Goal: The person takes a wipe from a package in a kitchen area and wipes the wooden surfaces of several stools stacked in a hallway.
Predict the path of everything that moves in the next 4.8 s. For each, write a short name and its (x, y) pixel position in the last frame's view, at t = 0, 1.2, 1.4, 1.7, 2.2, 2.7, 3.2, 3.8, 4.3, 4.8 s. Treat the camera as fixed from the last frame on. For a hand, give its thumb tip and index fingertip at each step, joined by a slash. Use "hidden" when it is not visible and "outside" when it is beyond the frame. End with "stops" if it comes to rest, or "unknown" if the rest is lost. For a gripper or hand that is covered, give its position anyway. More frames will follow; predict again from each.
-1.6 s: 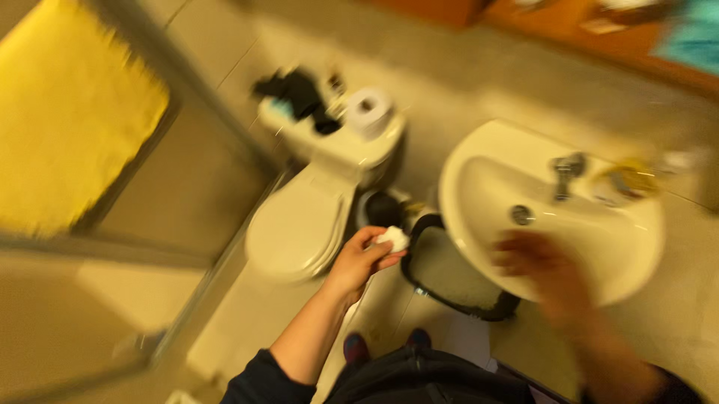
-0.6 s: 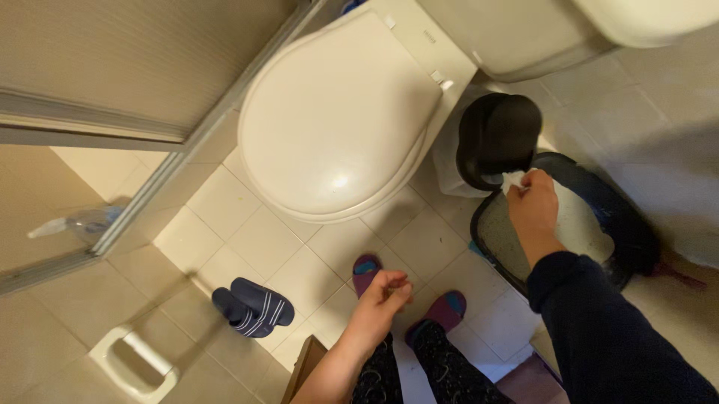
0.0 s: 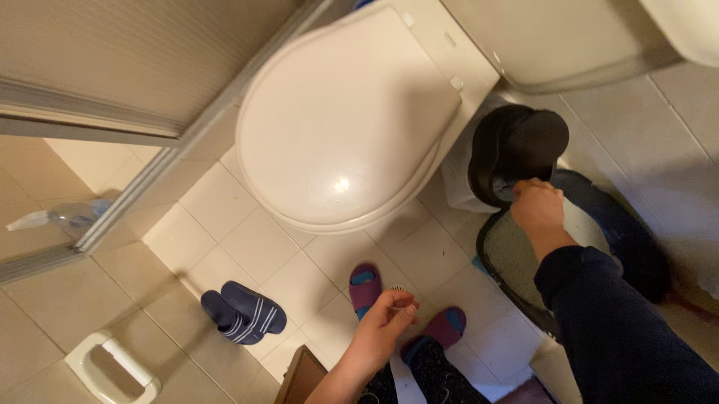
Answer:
left hand: (411, 310)/(413, 299) (456, 302)/(466, 307) (455, 323)/(458, 336) (471, 348)/(474, 360) outside outside outside outside outside outside
right hand: (520, 198)/(513, 188) (528, 382)/(517, 357) outside/(534, 397) outside outside outside outside outside outside outside

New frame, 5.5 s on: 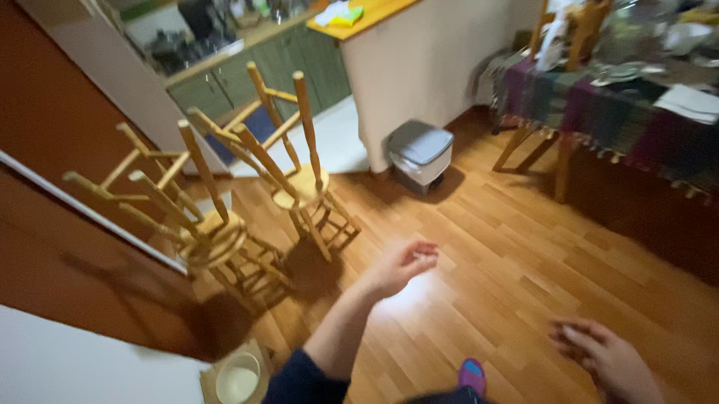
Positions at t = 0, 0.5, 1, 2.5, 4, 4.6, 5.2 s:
white wet wipe: (333, 13) (333, 13) (333, 13) (364, 50) (271, 196) (223, 270) (193, 259)
left hand: (431, 260)/(435, 248) (395, 163)/(397, 158) (343, 78)/(343, 79) outside (249, 112)/(250, 118) (146, 243)/(145, 260) (89, 185)/(81, 194)
right hand: (570, 327)/(559, 323) (499, 148)/(490, 152) (397, 77)/(392, 79) outside (240, 77)/(240, 86) (165, 144)/(165, 156) (160, 198)/(153, 218)

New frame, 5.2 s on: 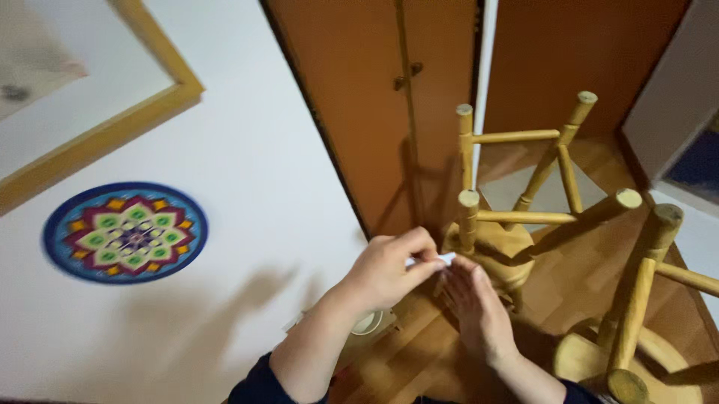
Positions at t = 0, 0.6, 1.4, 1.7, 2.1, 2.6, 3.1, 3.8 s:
white wet wipe: (445, 260) (447, 252) (566, 152) (521, 136) (515, 123) (532, 159) (527, 144) (522, 146)
round wooden stool: (519, 196) (519, 196) (532, 216) (540, 228) (540, 230) (528, 223) (529, 222) (531, 186)
left hand: (436, 260)/(424, 255) (466, 198)/(448, 186) (491, 161)/(475, 145) (505, 166)/(492, 155) (485, 147)/(496, 157) (493, 168)/(486, 158) (491, 166)/(487, 152) (499, 113)/(498, 120)
right hand: (475, 273)/(452, 264) (458, 220)/(433, 231) (584, 139)/(570, 145) (530, 116)/(521, 122) (500, 140)/(496, 114) (557, 134)/(538, 142) (556, 116)/(528, 117) (551, 120)/(536, 124)

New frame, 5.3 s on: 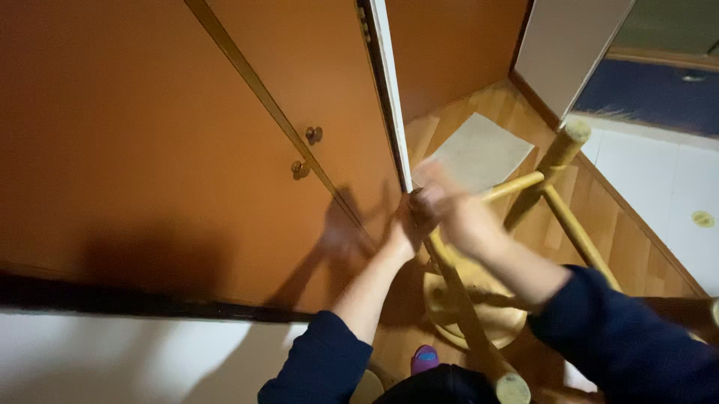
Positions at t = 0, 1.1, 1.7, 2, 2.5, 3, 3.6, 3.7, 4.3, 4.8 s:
white wet wipe: (429, 180) (420, 211) (422, 203) (424, 205) (445, 170) (513, 209) (561, 235) (557, 233) (559, 241) (604, 133)
round wooden stool: (497, 283) (498, 284) (499, 280) (496, 280) (503, 285) (521, 299) (521, 299) (521, 299) (521, 299) (513, 301)
left hand: (419, 197)/(423, 192) (409, 200)/(416, 198) (432, 218)/(423, 203) (428, 224)/(414, 218) (442, 226)/(422, 207) (471, 206)/(437, 157) (564, 175)/(554, 178) (572, 173)/(559, 177) (543, 179)/(522, 175) (550, 147)/(561, 155)
right hand: (451, 203)/(440, 201) (411, 211)/(437, 198) (424, 203)/(434, 203) (420, 190)/(423, 203) (441, 150)/(441, 162) (522, 162)/(495, 175) (578, 216)/(546, 194) (590, 215)/(553, 193) (620, 223)/(587, 219) (588, 152)/(586, 133)

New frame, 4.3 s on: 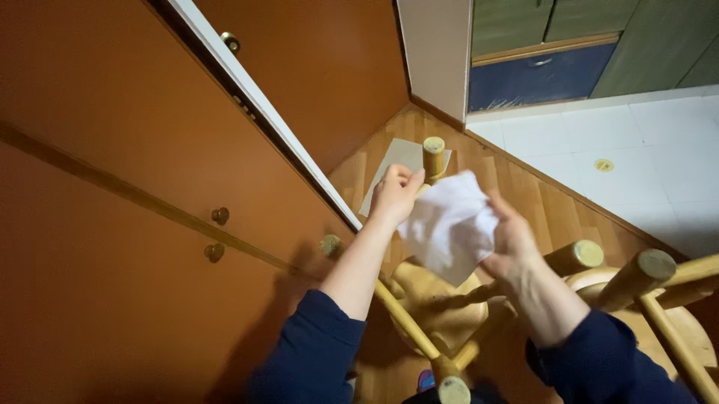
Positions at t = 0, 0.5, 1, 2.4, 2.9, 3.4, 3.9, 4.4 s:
white wet wipe: (452, 224) (444, 129) (478, 156) (422, 147) (435, 146) (459, 151) (472, 179) (468, 197)
left hand: (424, 178)/(412, 180) (428, 149)/(441, 152) (451, 162)/(435, 151) (429, 151)/(435, 158) (434, 155)/(432, 151) (432, 160)/(422, 153) (421, 172)/(405, 163) (443, 194)/(440, 178)
right hand: (485, 192)/(464, 198) (438, 148)/(434, 133) (514, 121)/(497, 129) (435, 170)/(429, 143) (432, 143)/(427, 127) (481, 148)/(476, 143) (507, 127)/(469, 143) (484, 152)/(462, 168)

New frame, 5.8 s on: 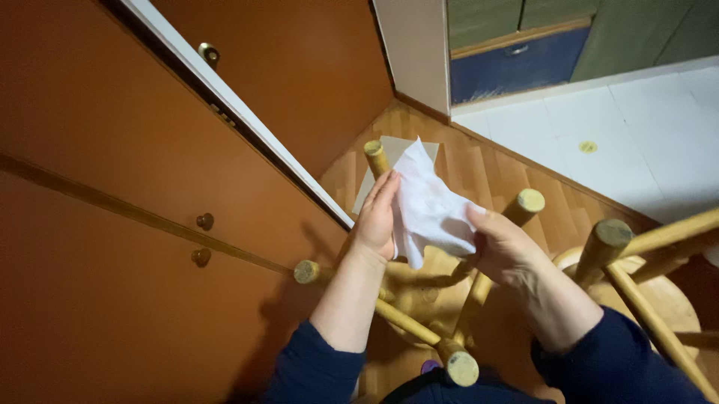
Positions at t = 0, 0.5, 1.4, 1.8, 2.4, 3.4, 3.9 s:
white wet wipe: (427, 206) (420, 220) (455, 196) (627, 175) (590, 169) (523, 195) (519, 201)
round wooden stool: (425, 286) (425, 286) (425, 286) (420, 262) (415, 269) (420, 274) (412, 271)
left hand: (392, 176)/(406, 165) (381, 171)/(396, 163) (423, 161)/(440, 156) (519, 231)/(501, 189) (523, 223)/(501, 200) (513, 201)/(523, 210) (498, 195)/(513, 199)
right hand: (466, 212)/(442, 211) (468, 239)/(454, 241) (515, 177)/(473, 172) (638, 161)/(628, 148) (600, 157)/(592, 138) (504, 210)/(507, 195) (499, 218)/(506, 189)

